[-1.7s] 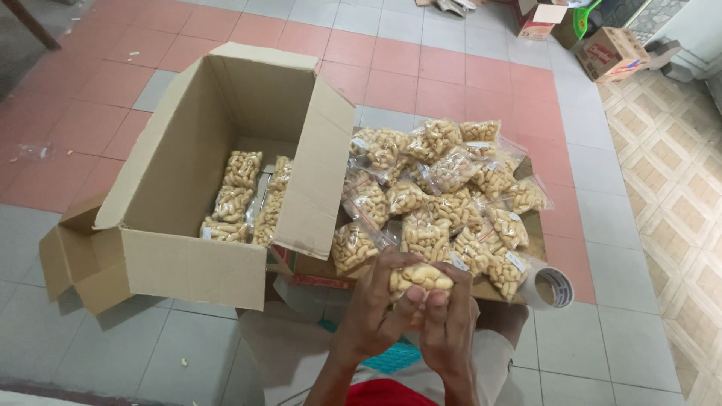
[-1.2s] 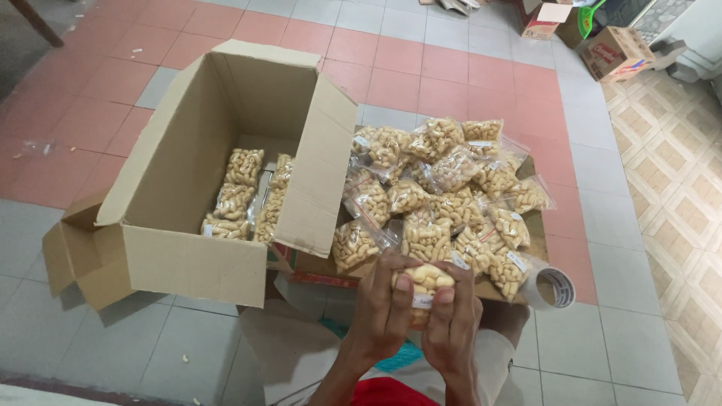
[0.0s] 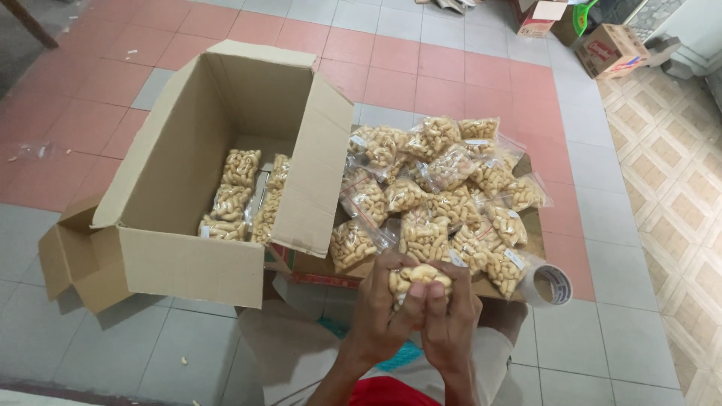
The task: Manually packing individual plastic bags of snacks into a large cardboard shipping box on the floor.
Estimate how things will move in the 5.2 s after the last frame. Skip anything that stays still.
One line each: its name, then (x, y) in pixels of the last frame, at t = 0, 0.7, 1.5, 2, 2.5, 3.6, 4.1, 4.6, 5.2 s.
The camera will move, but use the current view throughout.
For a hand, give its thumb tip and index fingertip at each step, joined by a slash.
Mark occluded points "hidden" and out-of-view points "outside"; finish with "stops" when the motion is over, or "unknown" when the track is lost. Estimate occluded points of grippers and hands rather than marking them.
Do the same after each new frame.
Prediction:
clear snack bag with white price label: (420, 289) (424, 298) (423, 294) (408, 290) (388, 292) (379, 219) (265, 142) (224, 195) (198, 222)
left hand: (419, 284)/(413, 268) (387, 276)/(418, 273) (414, 288)/(418, 276) (378, 276)/(395, 267) (340, 261)/(376, 255) (248, 245)/(258, 224) (117, 253)/(139, 250) (119, 255)/(132, 247) (113, 236)/(153, 214)
right hand: (438, 283)/(432, 269) (479, 307)/(431, 273) (448, 292)/(434, 273) (443, 305)/(415, 267) (381, 338)/(410, 259) (403, 263)/(380, 170) (277, 158)/(242, 103) (220, 192)/(219, 157) (207, 225)/(207, 205)

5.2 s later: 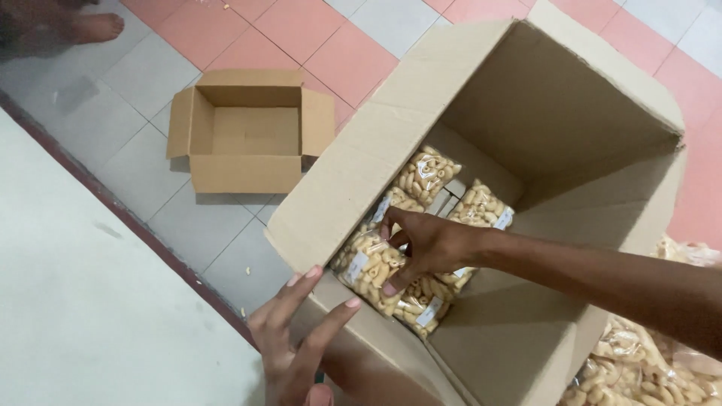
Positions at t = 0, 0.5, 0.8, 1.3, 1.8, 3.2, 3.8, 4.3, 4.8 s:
clear snack bag with white price label: (370, 266) (370, 268) (373, 268) (366, 270) (391, 269) stops
clear zip bag of puffed snacks: (699, 367) (699, 367) (699, 367) hidden hidden outside outside outside outside
left hand: (323, 400)/(355, 301) (308, 391)/(353, 307) (304, 385)/(346, 306) (288, 400)/(350, 311) (324, 377)/(341, 317) outside outside outside outside
right hand: (386, 293)/(388, 245) (387, 298)/(396, 254) (396, 287)/(410, 264) (387, 255)/(380, 245) (454, 262)/(442, 248) outside outside outside outside

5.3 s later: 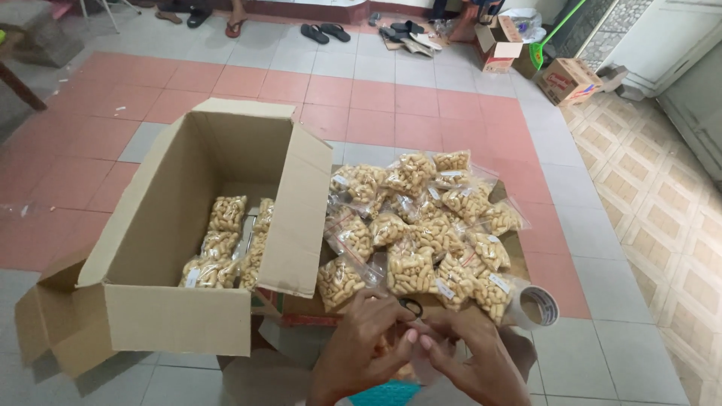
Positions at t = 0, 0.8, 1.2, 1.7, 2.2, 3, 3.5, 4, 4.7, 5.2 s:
clear zip bag of puffed snacks: (404, 344) (403, 363) (399, 363) (407, 374) (414, 366) (401, 370) (407, 371) (406, 350) (399, 340) (396, 346)
left hand: (415, 329)/(414, 328) (406, 324)/(398, 340) (404, 318)/(385, 340) (418, 320)/(406, 342) (415, 317)/(416, 329) (411, 316)/(392, 341) (406, 319)/(417, 323) (405, 318)/(412, 318) (402, 322)/(403, 320) (403, 322)/(406, 323)
right hand: (423, 339)/(421, 318) (412, 335)/(415, 343) (414, 336)/(414, 346) (421, 334)/(424, 338) (430, 325)/(430, 326) (420, 328)/(418, 334) (427, 334)/(420, 331) (423, 324)/(419, 318) (413, 323)/(414, 324) (413, 325)/(416, 327)

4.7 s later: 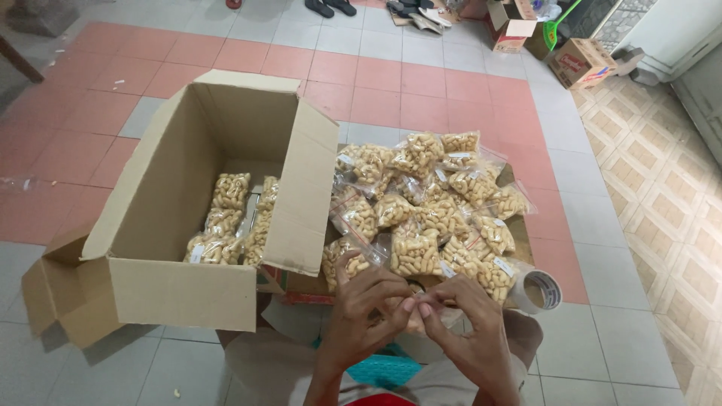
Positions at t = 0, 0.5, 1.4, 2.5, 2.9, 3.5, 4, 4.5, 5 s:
clear zip bag of puffed snacks: (408, 318) (405, 324) (399, 309) (404, 310) (404, 314) (397, 315) (388, 317) (380, 319) (377, 324)
left hand: (412, 301)/(413, 299) (414, 300)/(416, 302) (410, 295)/(408, 298) (412, 299)/(408, 296) (408, 304)/(405, 301) (393, 299)/(389, 300) (379, 301)/(377, 303) (372, 300)/(368, 302) (365, 304)/(361, 306)
right hand: (422, 303)/(423, 303) (423, 304)/(425, 306) (418, 303)/(423, 303) (417, 300)/(421, 297) (417, 306)/(423, 303) (416, 307)/(422, 305) (417, 311)/(421, 309) (420, 313)/(422, 308) (426, 318)/(426, 313)

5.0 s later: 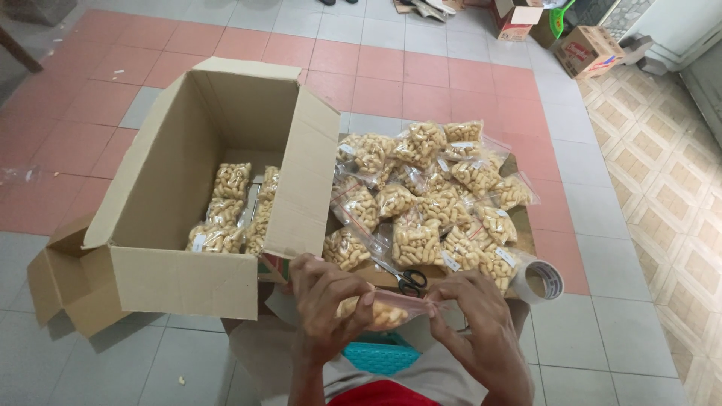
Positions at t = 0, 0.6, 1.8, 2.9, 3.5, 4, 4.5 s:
clear zip bag of puffed snacks: (381, 311) (377, 312) (397, 306) (448, 304) (452, 292) (439, 283) (424, 287)
left hand: (369, 292)/(365, 293) (358, 291)/(354, 291) (369, 281)/(371, 281) (430, 327)/(435, 274) (452, 312)/(444, 282) (448, 303)/(427, 282) (427, 290)/(410, 285)
right hand: (431, 305)/(430, 300) (434, 308)/(436, 306) (455, 310)/(463, 311) (467, 301)/(471, 293) (486, 258)/(490, 251) (453, 227)/(455, 234) (414, 252)/(419, 265)

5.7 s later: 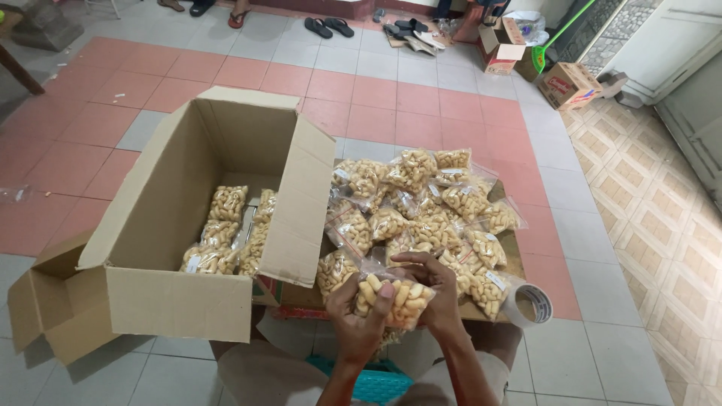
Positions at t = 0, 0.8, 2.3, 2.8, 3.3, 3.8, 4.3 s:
clear zip bag of puffed snacks: (393, 299) (375, 288) (406, 296) (410, 289) (396, 289) (394, 287) (399, 290)
left hand: (390, 285)/(382, 294) (365, 268)/(363, 282) (390, 309)/(361, 294) (390, 300)/(381, 273) (396, 291)/(396, 260) (391, 282)/(376, 248) (388, 289)/(370, 252)
right hand: (391, 282)/(395, 261) (372, 316)/(390, 278) (406, 319)/(421, 278) (408, 314)/(427, 281) (398, 319)/(410, 283) (397, 313)/(408, 274) (433, 310)/(418, 265)

